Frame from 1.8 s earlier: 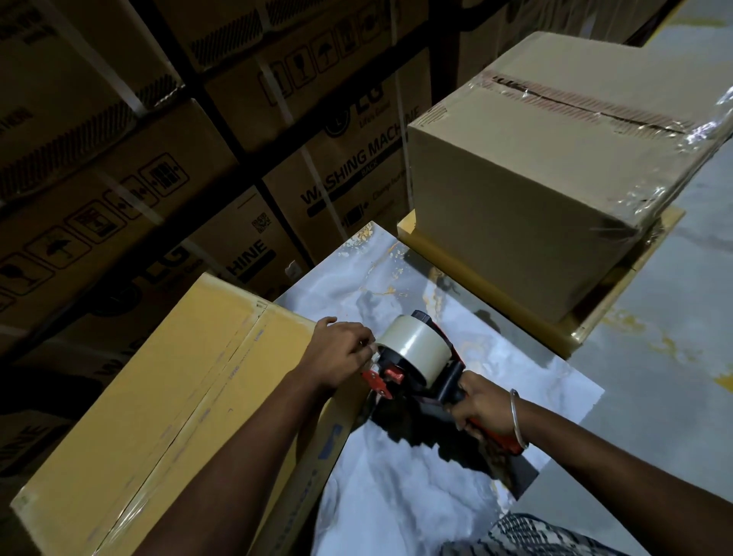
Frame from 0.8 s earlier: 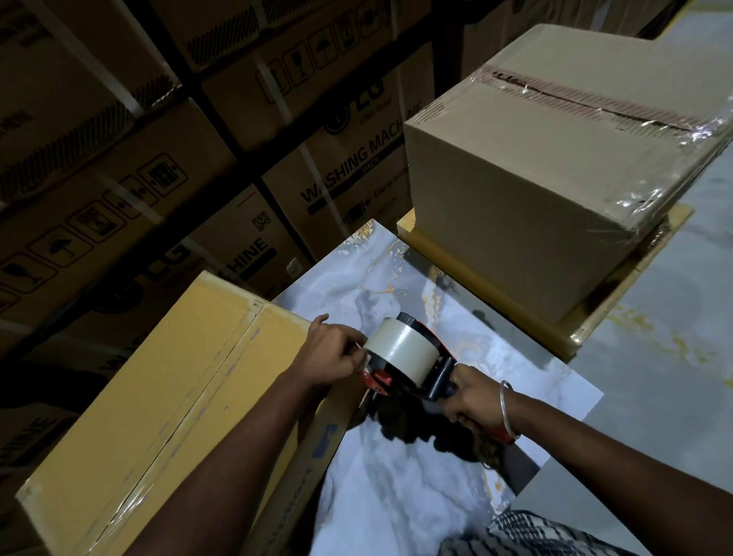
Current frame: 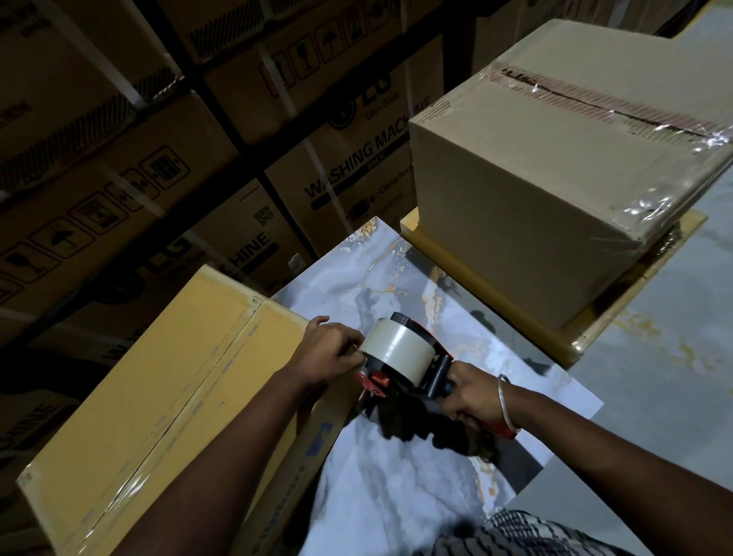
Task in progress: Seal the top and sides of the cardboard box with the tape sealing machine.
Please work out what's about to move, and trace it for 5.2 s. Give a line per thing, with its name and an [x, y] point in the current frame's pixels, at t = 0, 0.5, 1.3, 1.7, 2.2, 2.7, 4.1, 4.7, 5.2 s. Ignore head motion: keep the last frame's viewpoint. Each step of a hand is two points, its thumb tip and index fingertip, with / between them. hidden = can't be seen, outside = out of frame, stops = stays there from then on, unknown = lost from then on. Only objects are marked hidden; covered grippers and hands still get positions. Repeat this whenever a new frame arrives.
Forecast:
red and black tape dispenser: [404, 366] [414, 371] [399, 368] [403, 370] [402, 368] [403, 360] [426, 338] [424, 344] [430, 349]
wide yellow-brown cardboard box: [186, 413] [189, 417] [188, 416] [187, 412] [191, 411] [192, 411] [193, 438] [181, 462] [188, 476]
left hand: [361, 352]/[364, 347] [363, 349]/[365, 348] [354, 356]/[357, 353] [357, 359]/[358, 359] [361, 353]/[366, 356] [363, 351]/[365, 354] [359, 375]/[369, 328] [364, 417]/[373, 377] [310, 412]/[302, 372]
right hand: [441, 413]/[451, 410] [462, 425]/[476, 413] [443, 420]/[449, 410] [451, 414]/[459, 397] [447, 413]/[461, 402] [447, 403]/[452, 390] [453, 363]/[458, 353] [447, 369]/[470, 336] [348, 402]/[342, 386]

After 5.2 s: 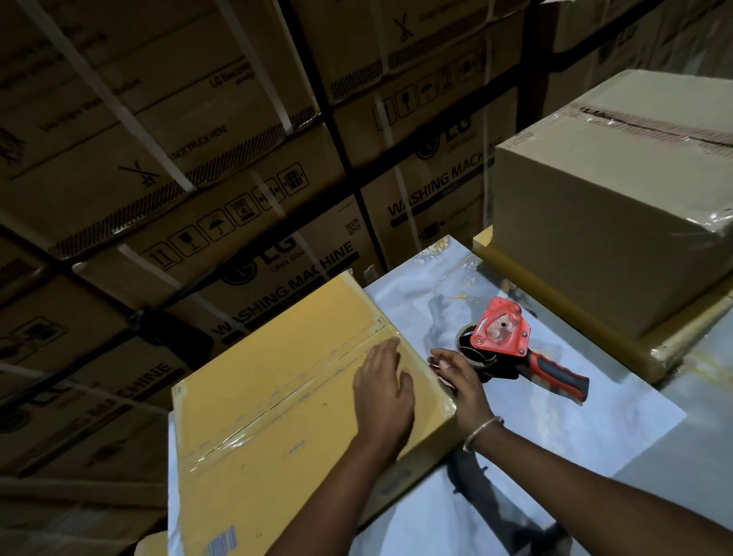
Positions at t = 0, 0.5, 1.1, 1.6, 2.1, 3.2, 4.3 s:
wide yellow-brown cardboard box: [304, 407] [303, 400] [306, 390] [330, 389] [333, 377] [333, 378] [303, 400]
left hand: [403, 371]/[398, 338] [401, 370]/[375, 342] [380, 345]/[382, 318] [387, 308]/[378, 309] [359, 274]/[355, 262] [375, 288]/[361, 292] [284, 431]/[272, 401]
right hand: [438, 366]/[429, 357] [444, 365]/[428, 365] [380, 345]/[392, 316] [380, 357]/[392, 311] [372, 328]/[388, 293] [371, 319]/[377, 298] [371, 319]/[374, 290]

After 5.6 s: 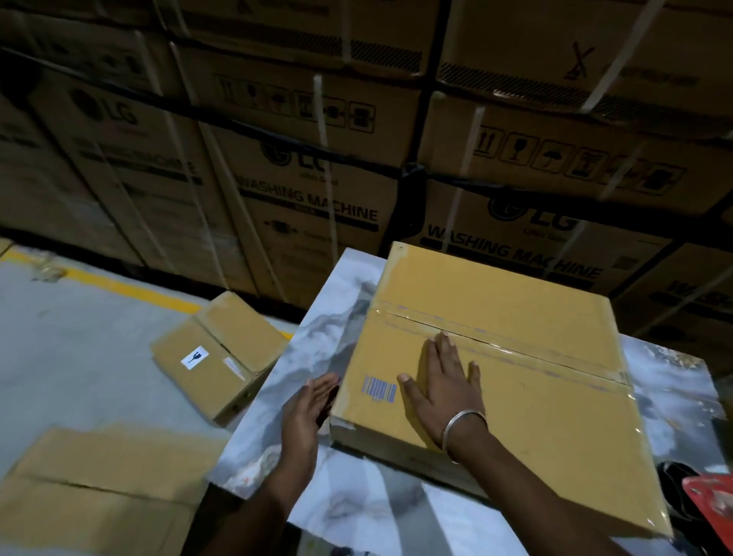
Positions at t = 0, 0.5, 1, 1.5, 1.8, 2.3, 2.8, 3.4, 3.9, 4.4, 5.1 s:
wide yellow-brown cardboard box: [498, 367] [509, 369] [508, 366] [491, 347] [485, 341] [484, 345] [483, 347] [484, 346] [483, 353] [461, 338] [455, 393]
left hand: [314, 381]/[334, 377] [337, 429]/[330, 407] [319, 424]/[328, 417] [336, 354]/[344, 355] [382, 315]/[377, 299] [370, 262]/[376, 256] [386, 243]/[393, 245] [397, 249]/[391, 250] [395, 252]/[407, 237] [336, 284]/[342, 277] [335, 387]/[312, 374]
right hand: [405, 369]/[435, 335] [405, 374]/[432, 336] [404, 375]/[429, 339] [364, 337]/[386, 303] [370, 329]/[391, 298] [365, 330]/[393, 297] [364, 330]/[392, 295] [370, 329]/[403, 308] [372, 325]/[410, 327] [402, 350]/[420, 339] [494, 446]/[550, 459]

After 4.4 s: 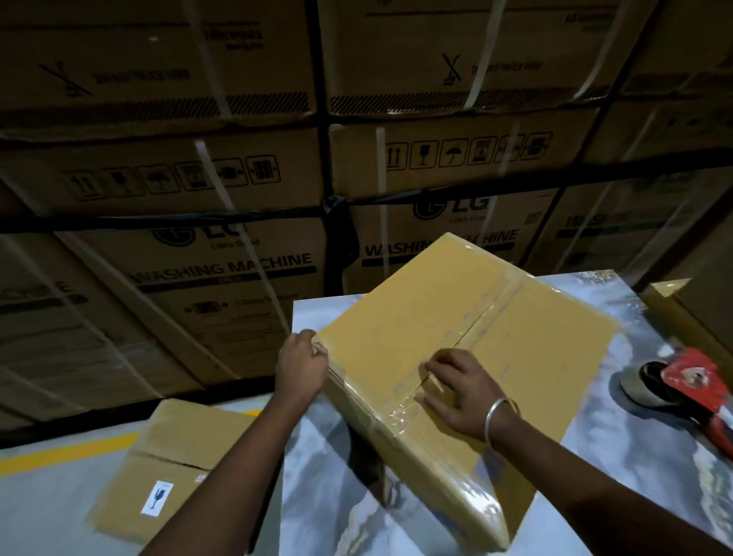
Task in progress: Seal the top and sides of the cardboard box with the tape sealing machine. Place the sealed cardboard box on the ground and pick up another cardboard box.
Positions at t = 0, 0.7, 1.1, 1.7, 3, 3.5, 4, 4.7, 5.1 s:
wide yellow-brown cardboard box: [464, 350] [439, 377] [445, 376] [531, 405] outside outside outside stops
left hand: [316, 351]/[317, 340] [380, 466]/[351, 468] [415, 401]/[378, 381] [495, 411]/[459, 375] outside outside outside outside outside
right hand: [421, 389]/[427, 367] [541, 436]/[585, 420] [555, 423]/[606, 442] [715, 526]/outside outside outside outside outside outside

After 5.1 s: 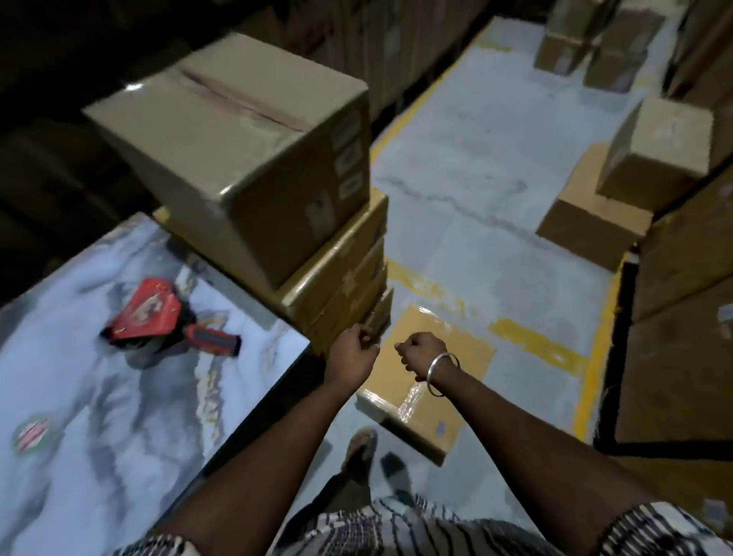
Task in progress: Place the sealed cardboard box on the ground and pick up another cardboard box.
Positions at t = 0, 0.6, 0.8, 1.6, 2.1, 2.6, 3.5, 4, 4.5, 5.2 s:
left hand: [377, 347]/[372, 334] outside outside outside outside outside unknown
right hand: [394, 346]/[404, 362] [12, 551]/[42, 547] outside outside outside outside unknown

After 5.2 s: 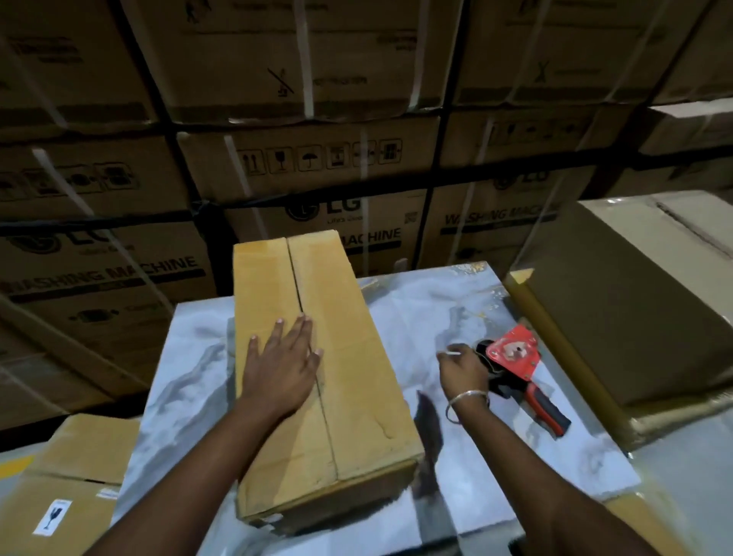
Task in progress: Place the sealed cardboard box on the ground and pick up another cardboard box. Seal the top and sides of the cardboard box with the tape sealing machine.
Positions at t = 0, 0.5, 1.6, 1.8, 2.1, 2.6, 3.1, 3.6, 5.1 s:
red and black tape dispenser: [513, 365] [509, 366] [357, 246] [320, 246] [303, 242] [307, 243] [324, 243] [314, 247] [302, 249]
long narrow cardboard box: [318, 367] [315, 372] [328, 371] [322, 362] [322, 362] [322, 362] [322, 362] [318, 356] [314, 348]
left hand: [317, 345]/[305, 313] [326, 355]/[312, 321] [292, 321]/[303, 318] [269, 290]/[282, 295] [255, 260]/[284, 281] [260, 246]/[282, 266] [278, 241]/[292, 261] [286, 251]/[283, 252] [281, 247]/[278, 254]
right hand: [440, 356]/[446, 354] [518, 394]/[535, 393] [349, 263]/[358, 290] [312, 264]/[319, 297] [298, 262]/[303, 293] [306, 260]/[306, 293] [320, 260]/[321, 294] [308, 263]/[308, 292] [293, 259]/[296, 286]

